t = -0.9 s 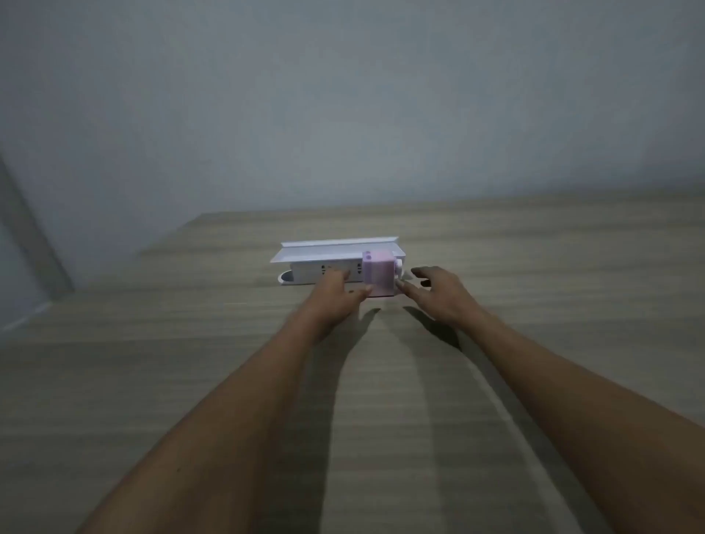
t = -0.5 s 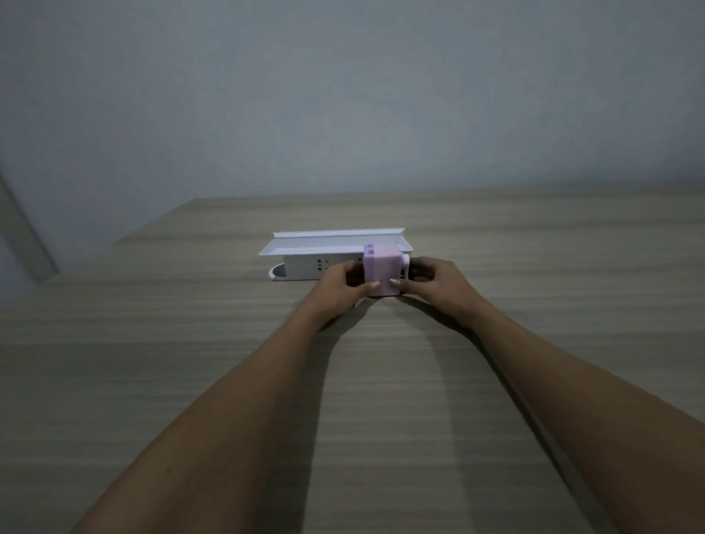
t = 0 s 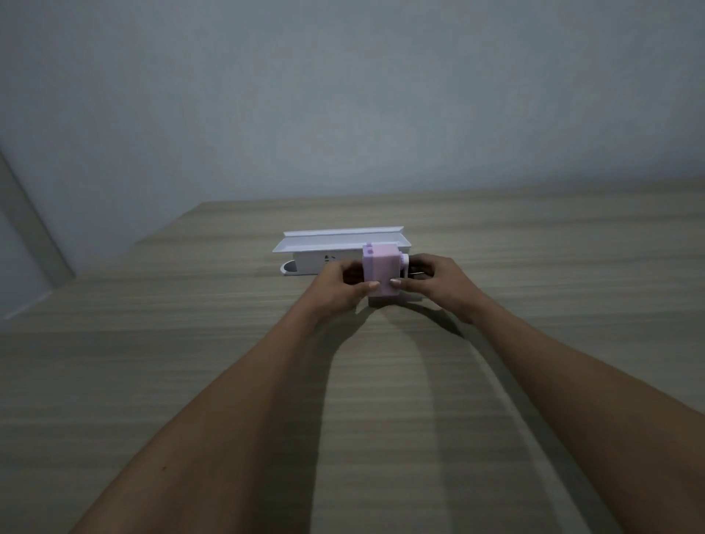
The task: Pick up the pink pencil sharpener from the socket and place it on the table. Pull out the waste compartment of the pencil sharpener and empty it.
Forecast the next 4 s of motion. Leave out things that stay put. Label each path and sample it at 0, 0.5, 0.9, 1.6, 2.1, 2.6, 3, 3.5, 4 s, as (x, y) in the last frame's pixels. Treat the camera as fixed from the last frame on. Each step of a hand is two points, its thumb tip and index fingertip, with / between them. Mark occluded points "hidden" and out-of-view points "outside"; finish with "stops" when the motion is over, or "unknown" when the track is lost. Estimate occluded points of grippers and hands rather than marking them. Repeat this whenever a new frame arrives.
pink pencil sharpener: (382, 270) (373, 317) (377, 409) (383, 420) (382, 418) (381, 432) stops
translucent pink waste compartment: hidden hidden hidden hidden (336, 439) (260, 417) (420, 367) outside hidden
left hand: (375, 288)/(371, 270) (359, 349)/(356, 317) (362, 456)/(356, 396) (362, 469)/(361, 415) (320, 469)/(317, 412) (235, 447)/(238, 398) (388, 413)/(378, 330) outside unknown
right hand: (396, 287)/(397, 265) (394, 343)/(392, 311) (406, 448)/(404, 400) (407, 455)/(400, 409) (408, 454)/(402, 409) (411, 447)/(420, 365) (500, 428)/(484, 320) unknown

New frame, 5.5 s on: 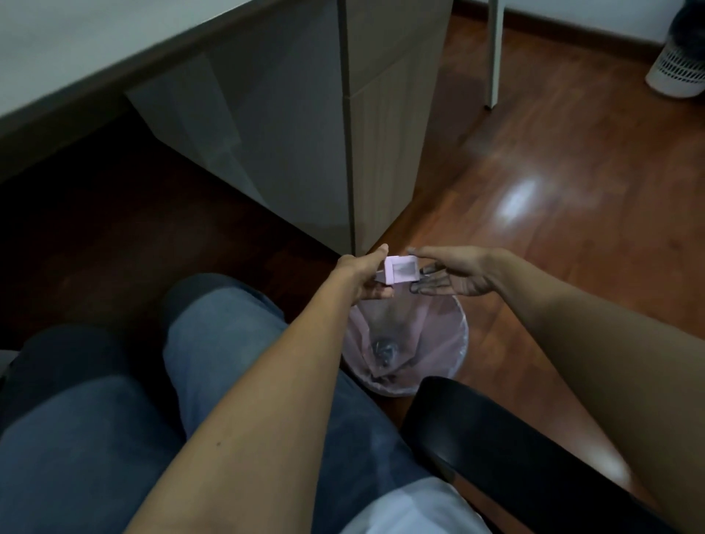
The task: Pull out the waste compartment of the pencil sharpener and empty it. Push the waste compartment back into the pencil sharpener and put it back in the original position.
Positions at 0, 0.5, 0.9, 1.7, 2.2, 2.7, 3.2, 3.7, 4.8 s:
translucent pink waste compartment: (401, 270) (394, 252) (392, 186) outside hidden hidden outside outside hidden
left hand: (391, 245)/(372, 265) (383, 260)/(371, 245) (382, 207)/(376, 176) outside unknown
right hand: (403, 253)/(416, 273) (409, 258)/(401, 242) (408, 207)/(400, 174) outside outside outside outside outside outside

